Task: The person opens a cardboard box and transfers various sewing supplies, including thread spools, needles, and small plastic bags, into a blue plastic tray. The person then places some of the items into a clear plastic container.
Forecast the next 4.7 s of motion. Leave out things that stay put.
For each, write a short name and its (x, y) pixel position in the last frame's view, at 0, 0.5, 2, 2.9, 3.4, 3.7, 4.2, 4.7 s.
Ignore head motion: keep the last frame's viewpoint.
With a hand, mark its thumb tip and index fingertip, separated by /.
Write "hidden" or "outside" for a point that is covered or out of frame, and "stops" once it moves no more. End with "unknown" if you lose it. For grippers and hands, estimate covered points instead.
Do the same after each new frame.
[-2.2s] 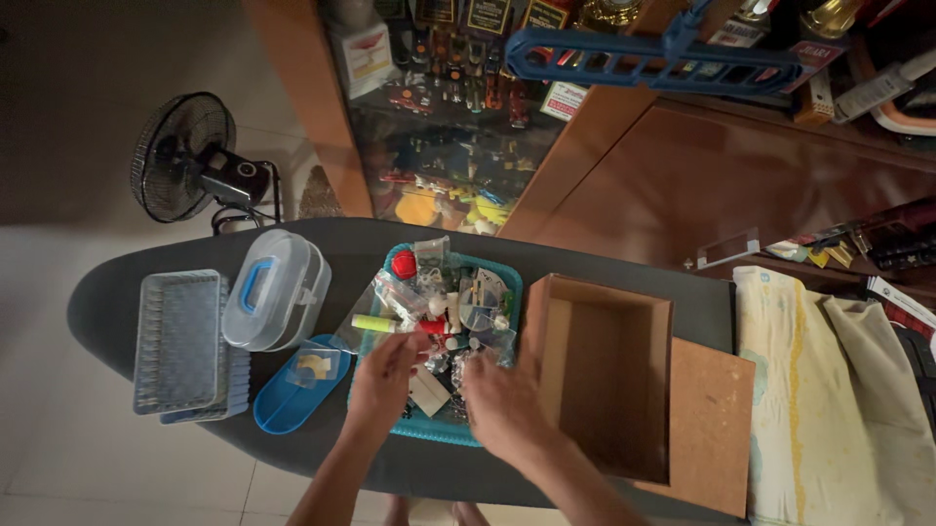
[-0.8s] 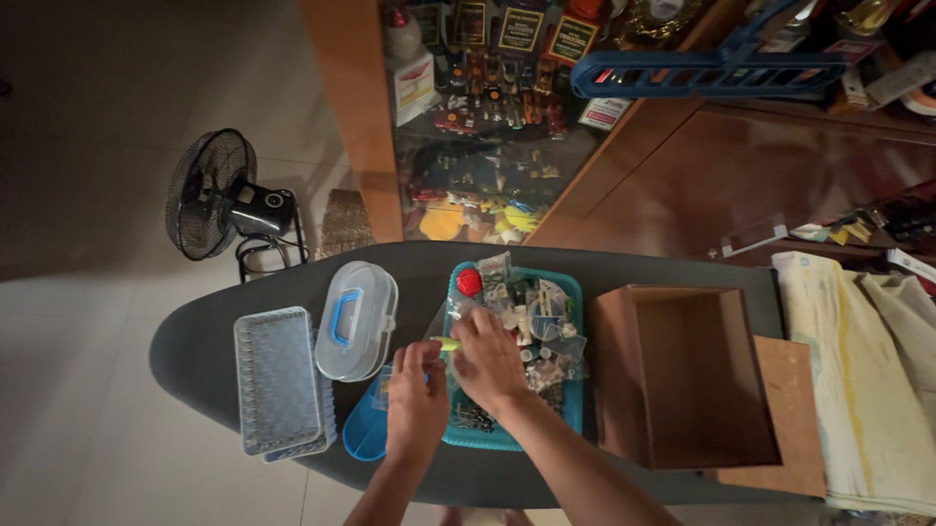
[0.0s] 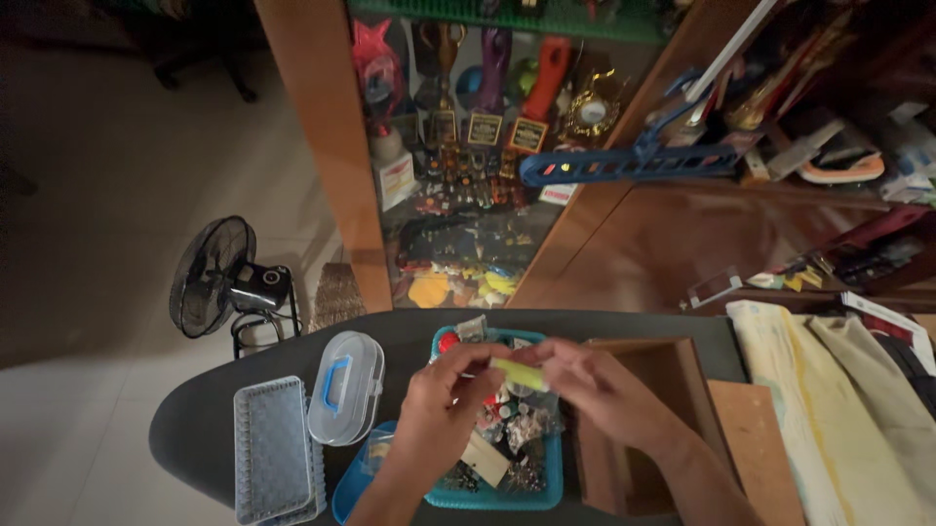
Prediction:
yellow-green thread spool: (519, 374) (554, 365) (414, 354) (400, 371) stops
dark green thread spool: (508, 422) (508, 422) (508, 422) (508, 422) (508, 422) (508, 422) (504, 422) (521, 397)
clear plastic container with blue-handled lid: (345, 387) (345, 387) (384, 365) (384, 358) (375, 361) stops
left hand: (498, 377)/(504, 356) (536, 380)/(537, 353) (368, 374)/(361, 333) (364, 378)/(355, 328) (413, 395)/(394, 370) (438, 419)/(436, 400) (469, 421)/(465, 407) (522, 419)/(513, 384)
right hand: (534, 364)/(512, 371) (594, 367)/(554, 344) (416, 357)/(413, 341) (434, 366)/(415, 355) (435, 355)/(433, 352) (513, 379)/(512, 374) (506, 431)/(507, 409) (538, 391)/(537, 389)

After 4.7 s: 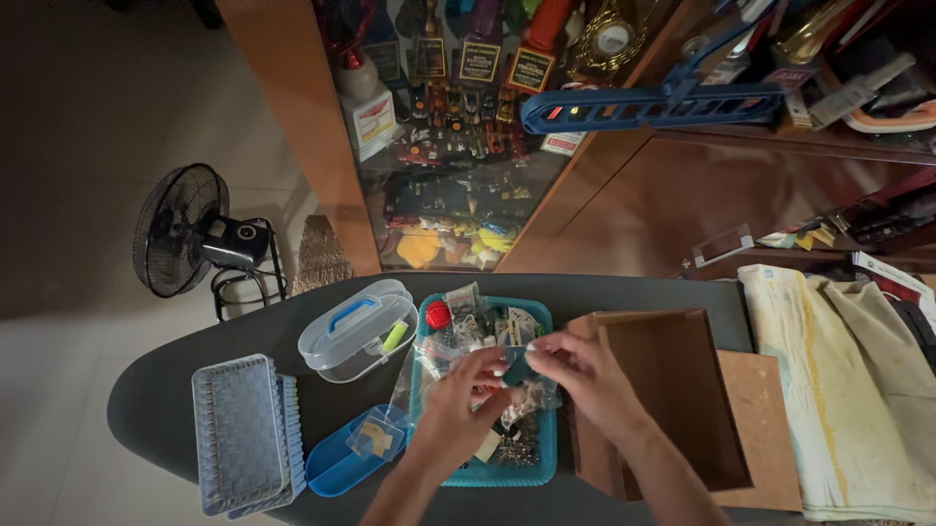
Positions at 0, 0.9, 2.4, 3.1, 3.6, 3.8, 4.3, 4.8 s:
dark green thread spool: (515, 365) (469, 330) (372, 299) (409, 325) (410, 328) (399, 324) (387, 333) (409, 337)
left hand: (516, 392)/(506, 354) (463, 353)/(455, 328) (401, 353)/(390, 348) (408, 338)/(393, 333) (405, 345)/(404, 348) (404, 342)/(404, 343) (384, 344)/(362, 349) (398, 340)/(391, 329)
right hand: (534, 361)/(532, 357) (513, 333)/(497, 302) (381, 285)/(381, 280) (406, 326)/(405, 313) (427, 339)/(405, 315) (413, 326)/(413, 311) (484, 326)/(486, 313) (486, 386)/(495, 370)

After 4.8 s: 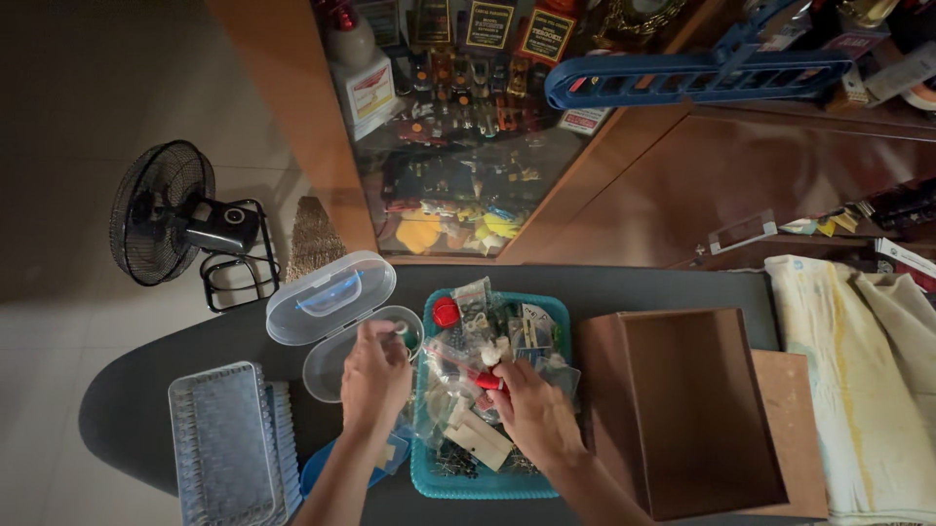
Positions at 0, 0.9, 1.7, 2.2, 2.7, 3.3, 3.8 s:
dark green thread spool: (407, 336) (403, 313) hidden hidden (409, 328) stops
red thread spool: (487, 380) (594, 311) (390, 317) (394, 318) stops
left hand: (396, 341)/(387, 327) (406, 329)/(388, 309) (392, 326)/(395, 323) (391, 329)/(398, 317) (386, 331)/(392, 327) (383, 353)/(378, 328) (446, 401)/(445, 383)
right hand: (491, 390)/(501, 373) (623, 323)/(614, 295) (401, 326)/(396, 312) (416, 324)/(397, 307) (414, 328)/(404, 309) (480, 336)/(478, 318) (530, 382)/(532, 358)

